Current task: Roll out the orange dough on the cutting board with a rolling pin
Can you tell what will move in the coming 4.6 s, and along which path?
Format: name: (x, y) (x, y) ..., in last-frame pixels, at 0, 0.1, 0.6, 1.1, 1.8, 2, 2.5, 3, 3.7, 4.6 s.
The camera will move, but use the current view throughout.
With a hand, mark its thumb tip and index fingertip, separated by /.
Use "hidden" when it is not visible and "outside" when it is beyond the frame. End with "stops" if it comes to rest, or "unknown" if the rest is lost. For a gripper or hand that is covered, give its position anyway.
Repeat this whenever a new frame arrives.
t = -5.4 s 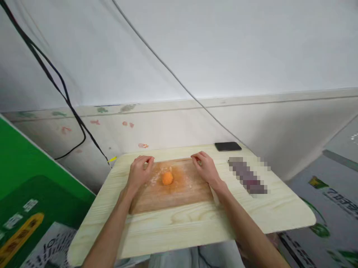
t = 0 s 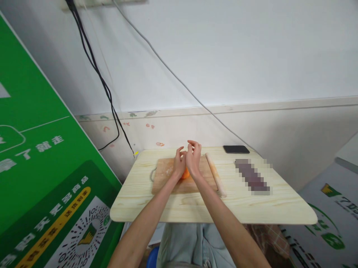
wooden rolling pin: (215, 173) (215, 173) (215, 173) (215, 173) (215, 173) (215, 173) (215, 173) (217, 172) (182, 168) (185, 169)
left hand: (183, 149)/(182, 145) (173, 148)/(174, 144) (183, 150)/(183, 140) (186, 151)/(186, 143) (170, 149)/(170, 139) (167, 149)/(164, 139) (194, 155)/(190, 148) (189, 151)/(186, 146) (170, 159)/(174, 157) (179, 159)/(179, 160)
right hand: (190, 146)/(187, 143) (188, 146)/(185, 145) (172, 164)/(170, 152) (172, 161)/(170, 151) (173, 158)/(173, 150) (184, 150)/(185, 141) (211, 166)/(210, 162) (219, 176)/(218, 178) (193, 166)/(194, 169) (194, 161)/(193, 161)

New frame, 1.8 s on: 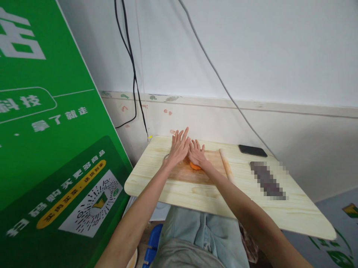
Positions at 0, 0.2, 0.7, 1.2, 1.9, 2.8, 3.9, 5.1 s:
wooden rolling pin: (227, 166) (227, 166) (227, 166) (233, 169) (197, 158) (199, 159) (200, 166) (198, 159)
left hand: (187, 138)/(187, 128) (184, 137)/(182, 126) (208, 148)/(205, 140) (205, 143)/(202, 137) (184, 148)/(187, 146) (193, 149)/(192, 150) (191, 156)/(191, 150) (190, 148)/(190, 146)
right hand: (187, 147)/(187, 139) (201, 141)/(202, 132) (225, 162)/(225, 158) (232, 173)/(231, 174) (208, 158)/(207, 161) (209, 153)/(206, 154) (210, 159)/(207, 158) (206, 152)/(205, 148)

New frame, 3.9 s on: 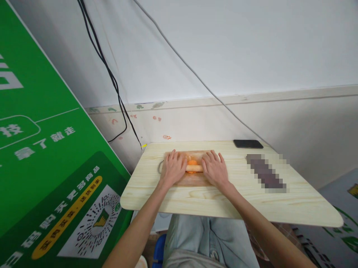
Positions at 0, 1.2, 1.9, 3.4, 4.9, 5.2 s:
wooden rolling pin: (194, 168) (192, 161) (192, 157) (193, 171) (194, 169) (194, 174)
left hand: (185, 159)/(185, 154) (184, 152)/(184, 149) (182, 147)/(183, 147) (187, 159)/(184, 154) (187, 157)/(185, 150) (185, 165)/(187, 155)
right hand: (203, 160)/(202, 158) (200, 153)/(199, 149) (197, 148)/(199, 148) (200, 162)/(201, 157) (200, 159)/(201, 152) (201, 166)/(203, 156)

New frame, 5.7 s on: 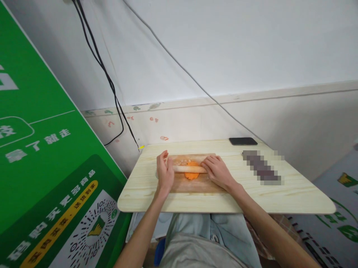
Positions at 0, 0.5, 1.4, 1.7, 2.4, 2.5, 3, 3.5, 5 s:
wooden rolling pin: (193, 169) (191, 172) (196, 156) (196, 156) (196, 157) (196, 157) (196, 157) (199, 152) (193, 162)
left hand: (169, 157)/(168, 151) (164, 154)/(169, 153) (196, 173)/(194, 173) (197, 179)/(195, 172) (194, 173)/(192, 175) (196, 178)/(194, 171) (191, 167)/(194, 169) (188, 162)/(187, 161) (186, 153)/(186, 154)
right hand: (203, 164)/(200, 166) (203, 173)/(198, 167) (207, 162)/(203, 156) (207, 162)/(203, 157) (207, 163)/(203, 157) (207, 163)/(202, 157) (207, 163)/(203, 157) (208, 160)/(206, 152) (201, 154)/(200, 147)

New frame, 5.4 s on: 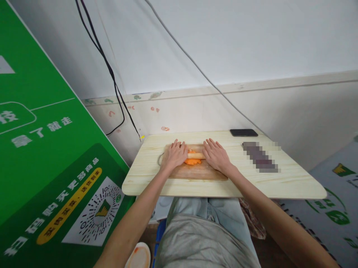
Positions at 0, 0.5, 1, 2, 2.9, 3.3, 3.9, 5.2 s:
wooden rolling pin: (195, 156) (195, 159) (195, 163) (192, 148) (193, 154) (193, 157) (194, 161) (193, 149)
left hand: (186, 147)/(185, 142) (186, 154)/(184, 145) (186, 161)/(183, 149) (186, 138)/(182, 132) (184, 148)/(182, 140) (183, 152)/(181, 143) (185, 158)/(182, 150) (187, 141)/(187, 140)
right hand: (204, 149)/(204, 142) (204, 156)/(204, 147) (205, 164)/(204, 153) (199, 141)/(198, 135) (199, 146)/(199, 139) (201, 151)/(200, 144) (202, 159)/(201, 150) (201, 141)/(199, 134)

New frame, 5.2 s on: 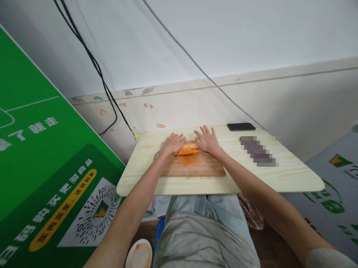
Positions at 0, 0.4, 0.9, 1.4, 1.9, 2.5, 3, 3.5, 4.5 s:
wooden rolling pin: (189, 146) (190, 150) (192, 155) (193, 157) (189, 147) (188, 144) (188, 144) (189, 147) (192, 157)
left hand: (183, 138)/(183, 138) (184, 143)/(183, 139) (185, 152)/(182, 143) (186, 154)/(180, 143) (183, 142)/(183, 137) (181, 131)/(178, 133) (180, 130)/(177, 132) (182, 142)/(180, 137) (184, 159)/(180, 144)
right hand: (197, 137)/(195, 131) (196, 141)/(195, 136) (198, 151)/(198, 144) (200, 154)/(198, 145) (195, 138)/(196, 134) (196, 133)/(197, 133) (196, 132)/(197, 130) (196, 140)/(197, 131) (207, 161)/(197, 151)

